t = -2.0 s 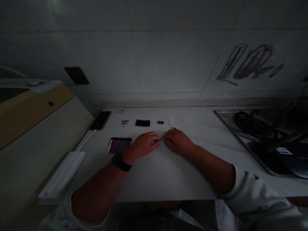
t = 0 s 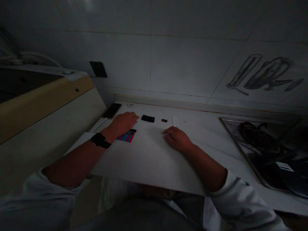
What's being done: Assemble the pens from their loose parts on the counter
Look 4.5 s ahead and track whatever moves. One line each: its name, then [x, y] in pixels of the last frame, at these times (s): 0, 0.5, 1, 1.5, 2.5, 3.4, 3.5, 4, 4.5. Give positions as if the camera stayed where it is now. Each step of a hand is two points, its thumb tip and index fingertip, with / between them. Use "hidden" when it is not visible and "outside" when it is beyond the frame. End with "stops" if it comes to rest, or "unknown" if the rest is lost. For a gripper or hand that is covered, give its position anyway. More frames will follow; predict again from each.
red pen barrel: [133, 135] [133, 134] [140, 137] [164, 134] [166, 130] [168, 129] [168, 133] [171, 140] [171, 141]
left hand: [136, 122]/[138, 120] [133, 139]/[135, 137] [139, 142]/[140, 138] [160, 135]/[161, 136] [145, 118]/[145, 116] [143, 120]/[144, 117] [137, 118]/[137, 115] [130, 118]/[130, 117] [137, 118]/[137, 119]
right hand: [167, 136]/[164, 133] [167, 137]/[163, 134] [166, 137]/[163, 134] [165, 137]/[163, 135] [168, 133]/[166, 132] [170, 132]/[167, 130] [170, 135]/[167, 134] [175, 141]/[172, 141] [172, 137]/[171, 137]

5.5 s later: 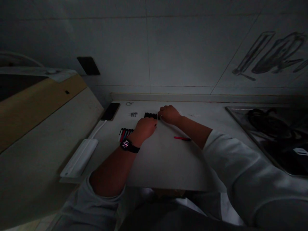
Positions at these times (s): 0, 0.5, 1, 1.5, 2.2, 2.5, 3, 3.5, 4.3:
black pen grip section: [159, 116] [163, 112] [172, 120] [171, 123] stops
left hand: [155, 126]/[155, 127] [156, 125]/[156, 125] [163, 125]/[166, 124] [164, 125]/[165, 125] [168, 126]/[166, 125] [167, 125]/[166, 125] [167, 125]/[165, 124] [166, 125]/[165, 124] [166, 128]/[167, 125]
right hand: [162, 116]/[159, 116] [164, 113]/[162, 112] [174, 122]/[171, 120] [174, 126]/[172, 124] [175, 125]/[173, 124] [174, 125]/[172, 125] [176, 125]/[174, 124] stops

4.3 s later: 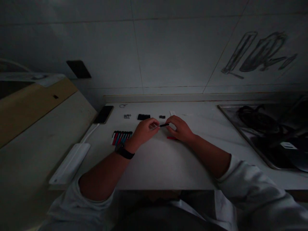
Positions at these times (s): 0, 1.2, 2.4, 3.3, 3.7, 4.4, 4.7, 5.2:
thin white pen refill: hidden hidden [169, 118] [170, 116] [176, 121] [177, 123] [173, 124] [168, 125]
right hand: [168, 127]/[165, 125] [168, 118]/[166, 117] [169, 119]/[169, 118] [171, 119]/[169, 117] [181, 121]/[177, 120] [183, 128]/[182, 128] [176, 124]/[173, 125] [171, 125]/[169, 126]

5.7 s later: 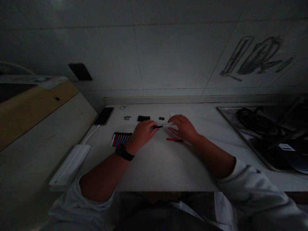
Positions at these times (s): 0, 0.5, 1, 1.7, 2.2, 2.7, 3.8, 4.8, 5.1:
red pen barrel: [175, 140] [175, 140] [172, 139] [176, 120] [172, 126] [171, 126] stops
black pen grip section: [158, 127] [161, 129] [156, 123] [156, 121] [160, 125] [161, 126] stops
left hand: [158, 129]/[157, 128] [160, 131]/[159, 129] [155, 126]/[155, 125] [154, 124]/[154, 122] [157, 127]/[158, 125] [159, 128]/[159, 127] [158, 128]/[159, 129] [159, 130]/[160, 126] [160, 131]/[160, 127]
right hand: [169, 128]/[167, 124] [167, 128]/[166, 128] [170, 141]/[171, 138] [172, 121]/[172, 121] [168, 126]/[167, 125] [167, 127]/[167, 127] stops

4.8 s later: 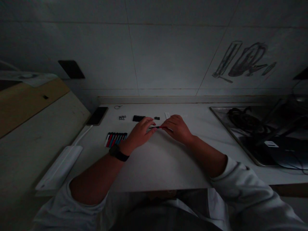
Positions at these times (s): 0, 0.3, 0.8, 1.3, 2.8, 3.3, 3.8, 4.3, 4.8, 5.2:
red pen barrel: [164, 128] [164, 127] [163, 124] [167, 119] [215, 102] [214, 111] [212, 117] [213, 119] [214, 122] [214, 122]
black pen grip section: [157, 127] [156, 127] [154, 125] [158, 126] [207, 112] hidden hidden hidden [220, 129] [220, 129]
left hand: [155, 129]/[156, 126] [155, 131]/[155, 126] [152, 126]/[153, 125] [156, 131]/[157, 129] [156, 134]/[157, 130] [156, 136]/[158, 131] [156, 137]/[159, 133] [155, 136]/[158, 131] [151, 132]/[152, 130] [125, 131]/[126, 127]
right hand: [162, 128]/[161, 128] [162, 128]/[161, 128] [163, 126]/[163, 122] [169, 120]/[169, 116] [219, 96]/[221, 91] unknown

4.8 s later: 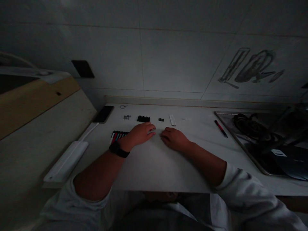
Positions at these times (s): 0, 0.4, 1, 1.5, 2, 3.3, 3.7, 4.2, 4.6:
blue pen barrel: [129, 136] [129, 136] [140, 141] [156, 137] [161, 129] [159, 126] [161, 130] [162, 131] [159, 128]
left hand: [155, 133]/[156, 130] [129, 131]/[130, 126] [140, 140]/[133, 140] [152, 139]/[153, 138] [160, 131]/[160, 127] [160, 127]/[157, 126] [163, 131]/[161, 129] [163, 132]/[162, 129] [160, 131]/[160, 128]
right hand: [162, 139]/[161, 138] [162, 138]/[161, 138] [162, 138]/[160, 137] [162, 137]/[158, 134] [162, 134]/[161, 133] [162, 134]/[160, 129] [195, 118]/[193, 114] [194, 119]/[194, 118] [176, 120]/[175, 120]

